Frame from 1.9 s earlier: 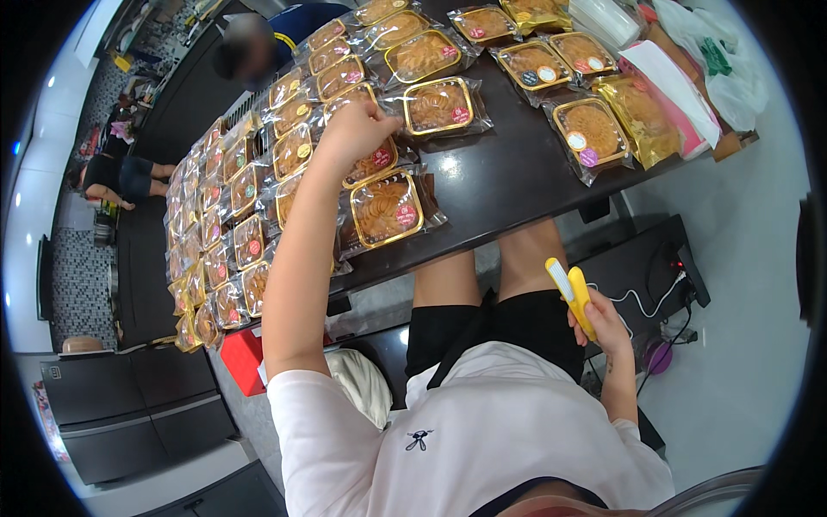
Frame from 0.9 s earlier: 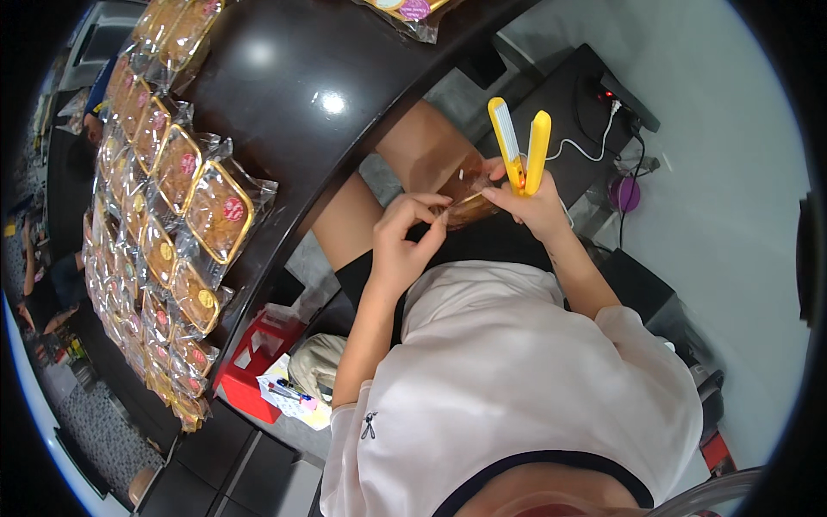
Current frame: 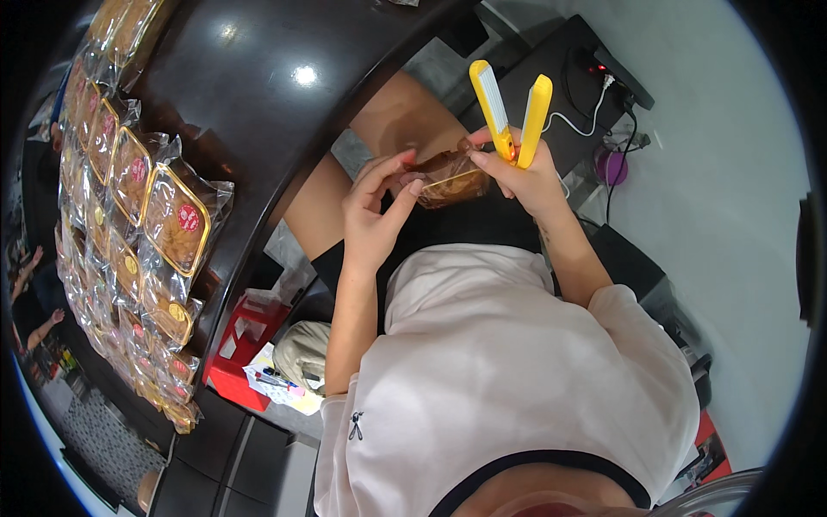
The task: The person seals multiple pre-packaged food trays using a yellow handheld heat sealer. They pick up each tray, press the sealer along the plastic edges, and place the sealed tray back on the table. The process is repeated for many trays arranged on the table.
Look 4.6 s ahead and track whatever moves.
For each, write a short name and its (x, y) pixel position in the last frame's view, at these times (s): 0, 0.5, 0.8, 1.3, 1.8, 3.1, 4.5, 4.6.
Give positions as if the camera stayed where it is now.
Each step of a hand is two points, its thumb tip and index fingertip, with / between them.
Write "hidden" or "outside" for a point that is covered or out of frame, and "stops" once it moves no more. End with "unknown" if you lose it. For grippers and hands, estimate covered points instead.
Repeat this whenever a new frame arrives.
yellow handheld heat sealer: (513, 120) (528, 114) (535, 113) (541, 125) (543, 145) (540, 123) (499, 173) (488, 176)
wrapped mooncake in gold tray with pink sticker: (448, 181) (452, 177) (454, 173) (457, 178) (452, 173) (456, 164) (462, 175) (455, 176)
left hand: (418, 185)/(408, 155) (417, 183)/(404, 173) (421, 178)/(411, 161) (418, 179)/(413, 175) (418, 191)/(409, 194) (408, 154)/(412, 157) (419, 171)/(414, 178) (421, 174)/(417, 181)
right hand: (475, 161)/(473, 145) (485, 149)/(486, 144) (490, 145)/(490, 140) (496, 155)/(498, 149) (497, 178)/(500, 173) (497, 156)/(498, 148) (515, 200)/(527, 152) (508, 196)/(520, 157)

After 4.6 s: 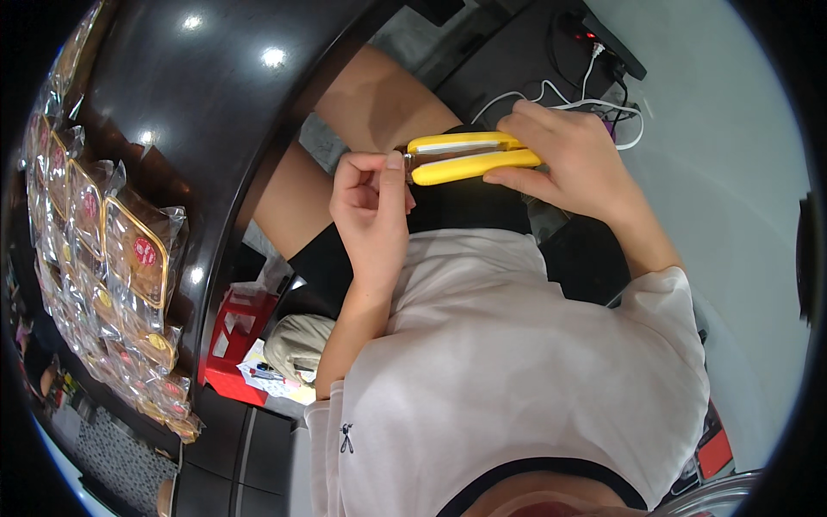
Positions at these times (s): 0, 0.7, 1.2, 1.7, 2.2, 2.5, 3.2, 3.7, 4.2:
yellow handheld heat sealer: (474, 156) (493, 121) (485, 112) (487, 76) (487, 123) (501, 84) (529, 100) (531, 117) (516, 91)
wrapped mooncake in gold tray with pink sticker: (437, 158) (435, 146) (444, 141) (443, 135) (438, 148) (435, 156) (463, 158) (441, 164) (436, 161)
left hand: (398, 159)/(393, 167) (406, 122)/(404, 122) (405, 119)/(399, 107) (402, 116)/(411, 116) (447, 179)/(448, 165) (460, 191)/(415, 145) (428, 185)/(421, 181) (407, 167)/(401, 160) (392, 162)/(392, 160)
right hand: (498, 179)/(511, 135) (514, 143)/(520, 115) (501, 132)/(514, 116) (514, 103)/(516, 104) (455, 171)/(474, 155) (475, 126)/(478, 107) (501, 146)/(498, 84) (485, 152)/(484, 140) (480, 140)/(481, 137)

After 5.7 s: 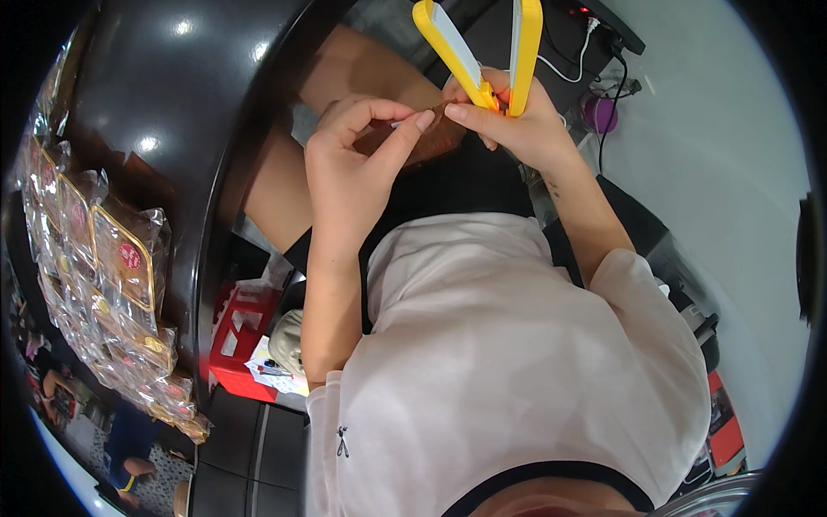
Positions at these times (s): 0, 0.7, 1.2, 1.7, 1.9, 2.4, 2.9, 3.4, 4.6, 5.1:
yellow handheld heat sealer: (488, 58) (499, 73) (496, 85) (504, 84) (504, 82) (530, 75) (539, 74) (521, 94) (524, 79) (527, 77)
wrapped mooncake in gold tray with pink sticker: (426, 137) (440, 145) (444, 150) (447, 152) (454, 148) hidden hidden hidden (465, 141) (448, 143)
left hand: (423, 124)/(409, 120) (447, 132)/(435, 126) (450, 129)/(441, 127) (449, 134)/(439, 132) (454, 137)/(446, 132) (480, 139)/(463, 131) (475, 146)/(457, 137) (463, 161)/(443, 158) (454, 149)/(437, 146) (413, 163)/(397, 164)
right hand: (446, 114)/(449, 104) (463, 128)/(460, 118) (469, 137)/(469, 124) (469, 128)/(468, 125) (478, 129)/(476, 122) (501, 114)/(498, 99) (505, 101)/(506, 96) (490, 132)/(491, 116) (492, 107)/(493, 104) (495, 104)/(492, 99)

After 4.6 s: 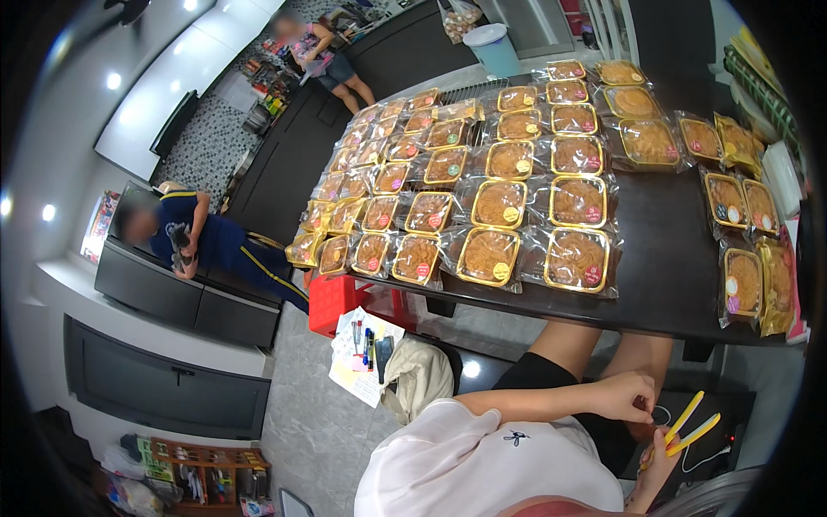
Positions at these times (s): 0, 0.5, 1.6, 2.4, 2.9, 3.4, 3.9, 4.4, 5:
yellow handheld heat sealer: (682, 433) (684, 434) (684, 428) (658, 430) (660, 435) (678, 423) (682, 414) (687, 405) (690, 421)
wrapped mooncake in gold tray with pink sticker: (642, 428) (640, 420) (640, 415) (640, 416) (644, 419) (649, 414) (640, 438) (635, 431) (653, 410)
left hand: (645, 422)/(641, 415) (635, 408)/(628, 402) (638, 390)/(635, 392) (642, 392)/(640, 392) (649, 394)/(646, 394) (649, 391)/(651, 392) (644, 420)/(646, 416) (654, 417)/(663, 403) (635, 415)/(637, 408)
right hand: (661, 430)/(661, 430) (664, 430)/(664, 428) (673, 441)/(671, 428) (651, 444)/(668, 441) (655, 448)/(667, 447) (671, 442)/(672, 438) (650, 427)/(660, 423) (658, 418)/(663, 416) (670, 421)/(667, 422)

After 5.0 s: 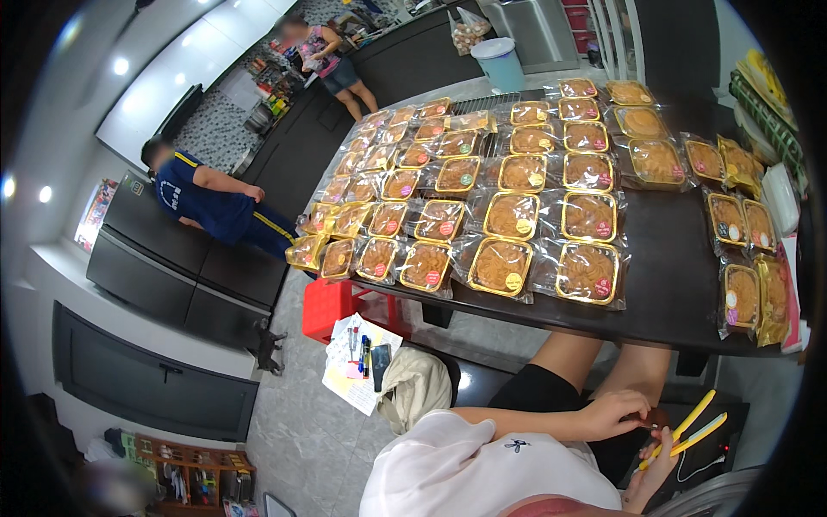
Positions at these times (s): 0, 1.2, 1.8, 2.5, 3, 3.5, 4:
yellow handheld heat sealer: (687, 430) (674, 432) (654, 438) (663, 434) (673, 442) (665, 436) (662, 430)
wrapped mooncake in gold tray with pink sticker: (653, 420) (630, 424) (630, 432) (635, 432) (635, 431) (635, 434) (628, 435)
left hand: (636, 425)/(638, 417) (631, 405)/(636, 399) (636, 407)/(639, 399) (658, 409)/(661, 406) (654, 407)/(655, 406) (658, 410)/(662, 409) (661, 417)/(657, 413)
right hand: (669, 431)/(666, 432) (652, 430)/(650, 431) (647, 453)/(667, 448) (662, 446)/(660, 458) (671, 449)/(668, 451) (662, 450)/(666, 453) (665, 443)/(663, 455)

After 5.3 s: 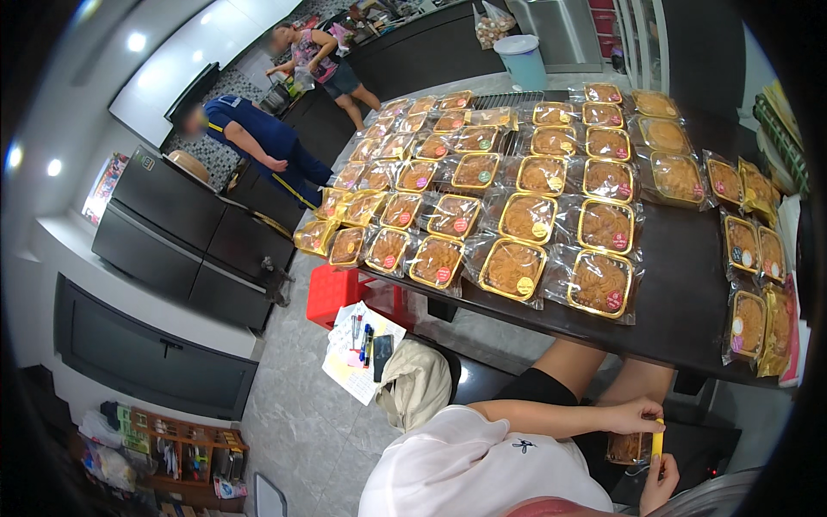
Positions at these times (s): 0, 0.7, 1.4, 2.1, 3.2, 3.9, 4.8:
yellow handheld heat sealer: (658, 445) (659, 447) (658, 444) (675, 453) (692, 453) stops
left hand: (661, 431)/(655, 430) (663, 432)/(654, 433) (662, 429)/(655, 431) (637, 411)/(643, 412) (645, 410)/(646, 414) (650, 410)/(649, 415) (642, 415)/(646, 422)
right hand: (658, 457)/(656, 456) (657, 461)/(659, 458) (659, 456)/(656, 468) (679, 461)/(666, 450) (659, 446)/(658, 445) (668, 440)/(666, 441) (672, 444)/(667, 444)

